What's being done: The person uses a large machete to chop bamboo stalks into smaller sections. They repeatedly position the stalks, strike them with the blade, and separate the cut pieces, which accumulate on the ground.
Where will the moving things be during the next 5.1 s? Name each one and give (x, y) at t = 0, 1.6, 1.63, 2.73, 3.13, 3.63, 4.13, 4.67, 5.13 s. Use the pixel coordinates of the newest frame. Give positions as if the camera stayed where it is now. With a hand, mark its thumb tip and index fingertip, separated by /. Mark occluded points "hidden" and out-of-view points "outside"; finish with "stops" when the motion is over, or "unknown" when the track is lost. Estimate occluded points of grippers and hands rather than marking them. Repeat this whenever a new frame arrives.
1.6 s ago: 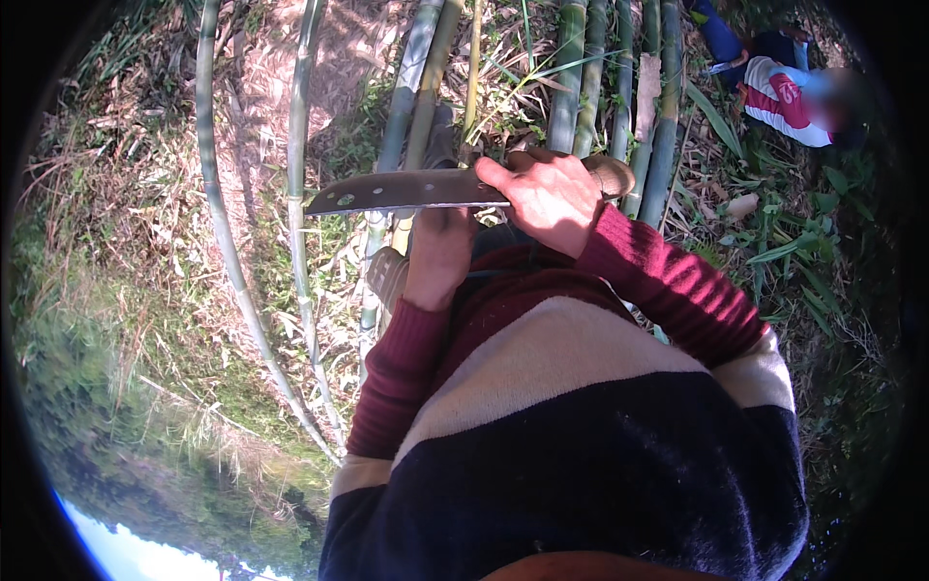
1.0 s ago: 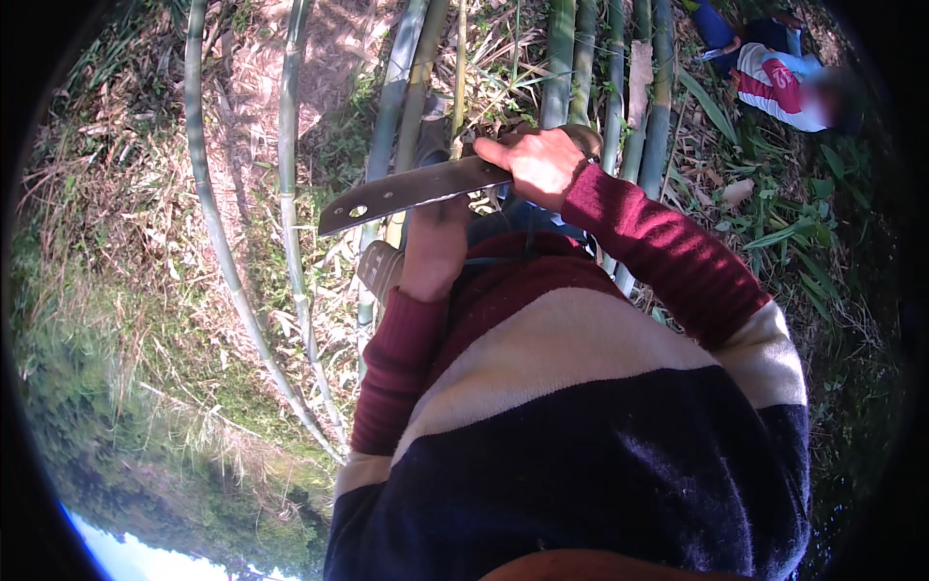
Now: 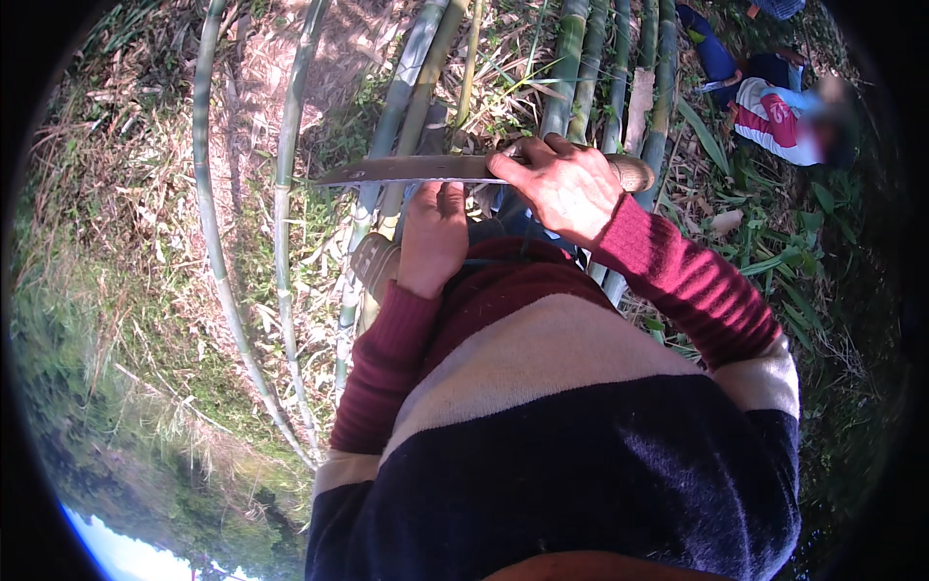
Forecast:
machete with holes in blade: (457, 168) (437, 164) (440, 163) (440, 126) (447, 144) (446, 177) (549, 86) (459, 199) (452, 229)
thin bamboo stalk: (460, 123) (470, 133) (471, 133) (457, 99) (477, 110) (476, 142) (458, 144) (480, 147) (492, 176)
left hand: (454, 180)/(456, 189) (466, 185)/(464, 193) (466, 185)/(464, 192) (433, 159)/(455, 179) (462, 160)/(475, 183) (462, 186)/(473, 208) (439, 187)/(460, 209) (477, 218)/(475, 211) (472, 253)/(477, 245)
right hand: (526, 184)/(499, 162) (512, 165)/(474, 146) (516, 164)/(474, 145) (508, 171)/(510, 156) (523, 175)/(499, 155) (518, 183)/(509, 171) (605, 139)/(564, 143) (526, 255)/(505, 197) (517, 275)/(493, 221)

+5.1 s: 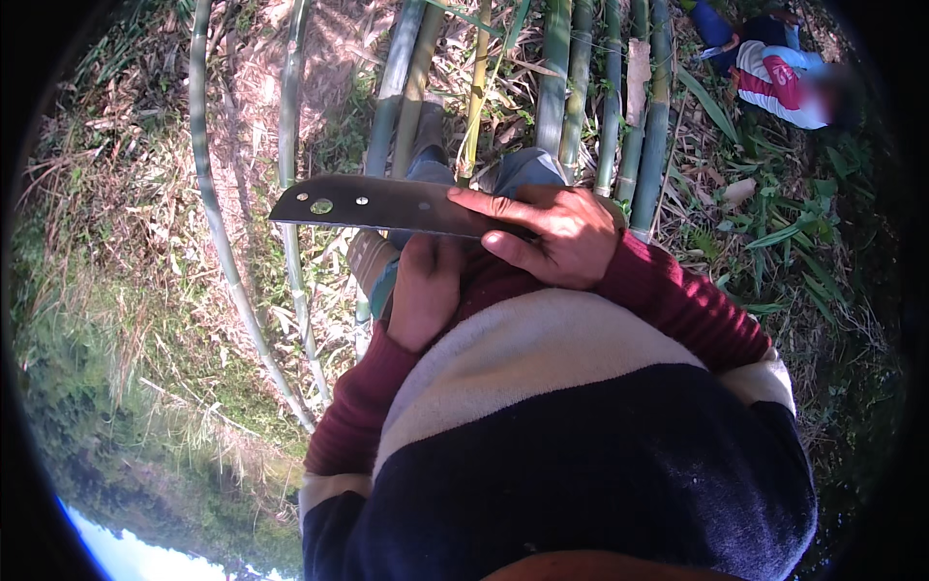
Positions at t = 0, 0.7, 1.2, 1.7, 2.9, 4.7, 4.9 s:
machete with holes in blade: (421, 208) (417, 235) (662, 73) outside (644, 71) (652, 79) (704, 84)
thin bamboo stalk: (469, 153) (473, 178) (396, 113) hidden hidden hidden hidden
left hand: (455, 232)/(462, 224) (447, 264)/(456, 280) (358, 214)/(376, 236) unknown
right hand: (493, 248)/(463, 196) (524, 254)/(484, 217) (679, 141)/(638, 140) (637, 52)/(599, 66) (660, 130)/(633, 107) (673, 109)/(636, 99) (703, 118)/(671, 109)

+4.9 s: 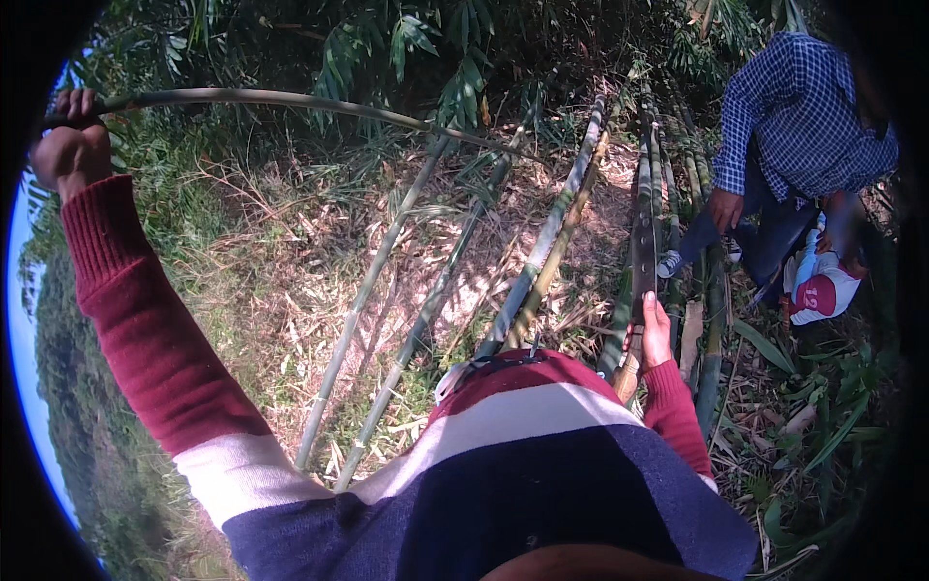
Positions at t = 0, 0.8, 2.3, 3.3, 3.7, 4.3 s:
machete with holes in blade: (644, 269) (590, 279) (572, 241) (522, 252) (550, 263) (538, 224)
thin bamboo stalk: (308, 102) (327, 38) hidden (513, 290) (516, 290) (523, 256)
right hand: (645, 292)/(632, 301) (602, 291)/(595, 305) (571, 258)/(570, 273) (532, 274)/(535, 270) (568, 287)/(564, 266) (561, 244)/(555, 242)

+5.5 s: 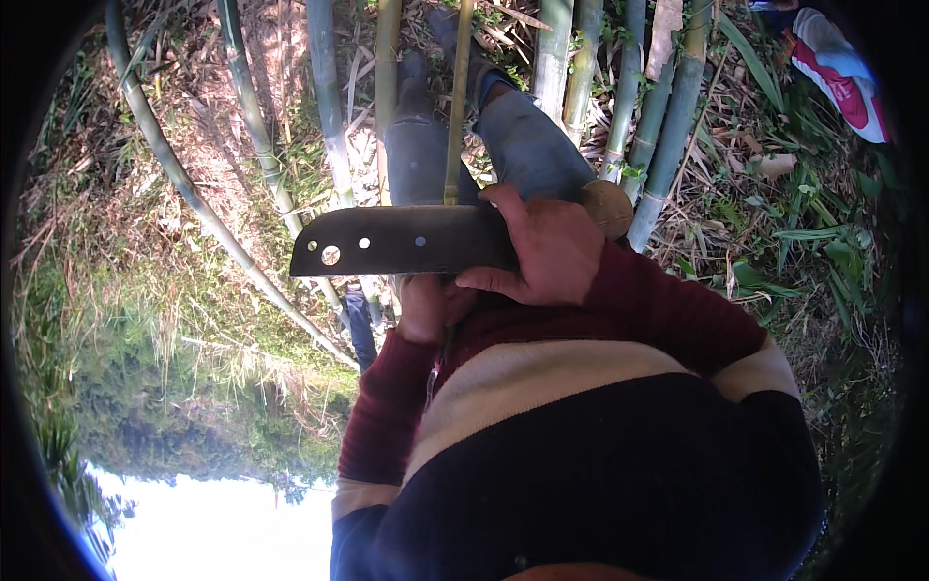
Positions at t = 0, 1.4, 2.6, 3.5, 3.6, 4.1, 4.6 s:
machete with holes in blade: (428, 240) (399, 273) (370, 296) (377, 291) (378, 292) (394, 314) (394, 284)
thin bamboo stalk: (451, 189) (433, 213) (409, 234) (419, 232) (421, 233) (430, 247) (431, 231)
left hand: (436, 243)/(459, 255) (460, 306)/(456, 280) (435, 324)/(417, 288) (442, 315)/(430, 284) (442, 317)/(434, 286) (441, 342)/(448, 319) (438, 293)/(444, 274)
right hand: (471, 282)/(496, 199) (461, 318)/(464, 210) (456, 304)/(455, 269) (462, 303)/(460, 265) (464, 303)/(462, 267) (476, 308)/(478, 278) (483, 297)/(485, 266)

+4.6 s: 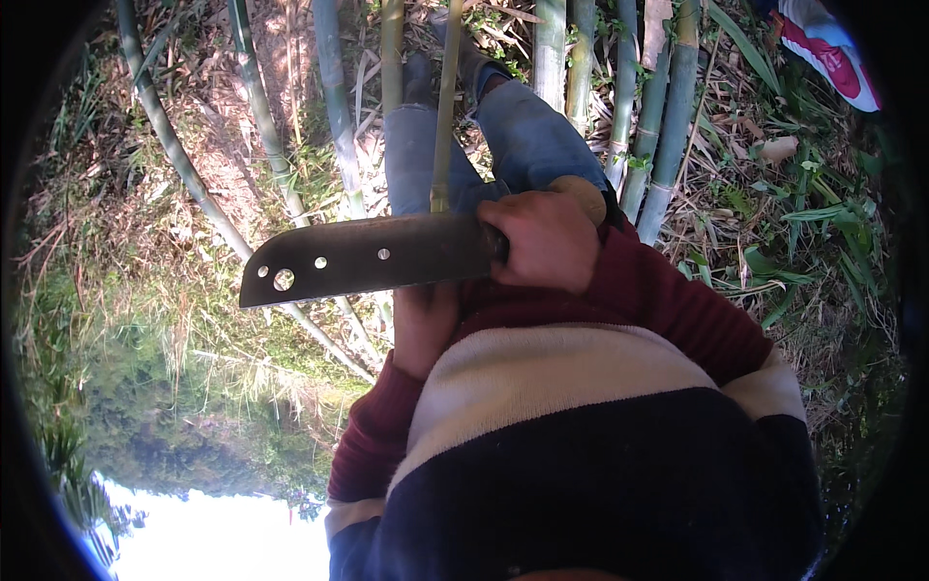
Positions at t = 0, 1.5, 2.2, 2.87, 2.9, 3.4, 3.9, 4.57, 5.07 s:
machete with holes in blade: (402, 251) (376, 265) (388, 254) (375, 234) (374, 235) (383, 254) (383, 239) (369, 246) (377, 257)
thin bamboo stalk: (438, 198) (425, 204) (429, 194) (425, 183) (424, 184) (418, 189) (423, 186) (420, 187) (417, 191)
left hand: (447, 259)/(453, 243) (442, 292)/(428, 251) (439, 287)/(438, 263) (454, 270)/(448, 236) (447, 271)/(444, 237) (430, 286)/(435, 260) (427, 268)/(444, 255) (446, 283)/(437, 245) (445, 293)/(437, 263)
right hand: (493, 263)/(493, 230) (466, 268)/(467, 233) (477, 252)/(473, 226) (473, 251)/(469, 217) (472, 251)/(468, 218) (459, 253)/(463, 222) (474, 243)/(471, 214) (474, 260)/(473, 225) (470, 253)/(467, 222)

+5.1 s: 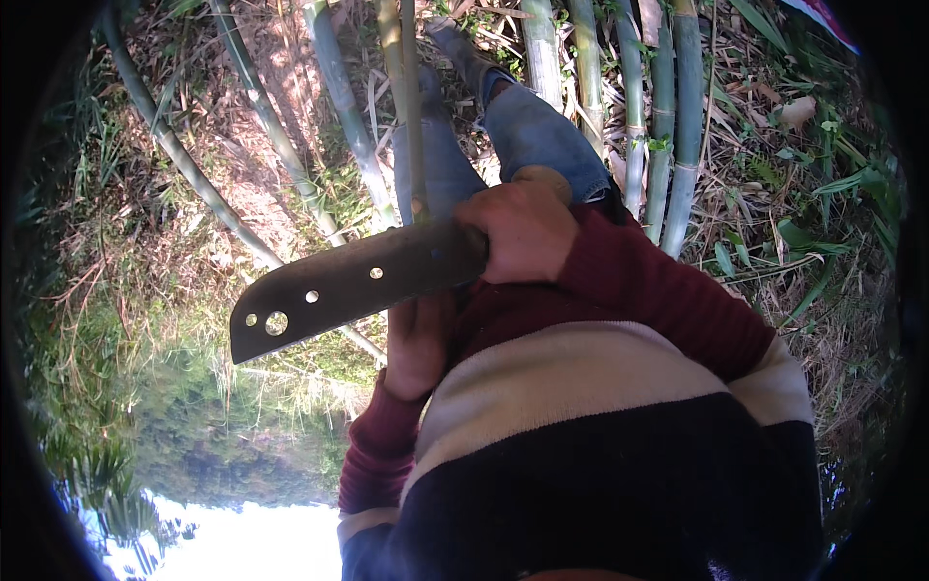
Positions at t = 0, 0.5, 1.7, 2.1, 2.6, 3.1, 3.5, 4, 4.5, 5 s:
machete with holes in blade: (388, 269) (427, 252) (376, 270) (383, 227) (350, 260) (358, 255) (364, 255) (380, 244) (383, 228) (366, 239)
thin bamboo stalk: (418, 203) (406, 213) (341, 204) (341, 185) (361, 198) (389, 193) (397, 195) (398, 184) (402, 189) (392, 194)
left hand: (456, 296)/(445, 268) (399, 286)/(439, 294) (395, 311)/(393, 294) (364, 252)/(397, 268) (388, 269)/(409, 265) (419, 265)/(431, 250) (431, 271)/(439, 253) (437, 281)/(427, 242) (401, 258)/(438, 265) (409, 254)/(431, 255)
right hand: (475, 256)/(469, 226) (518, 232)/(502, 207) (475, 265)/(456, 228) (489, 226)/(473, 193) (456, 256)/(443, 215) (442, 254)/(452, 222) (446, 251)/(454, 224) (458, 228)/(451, 198) (466, 229)/(468, 198) (446, 241)/(451, 213)

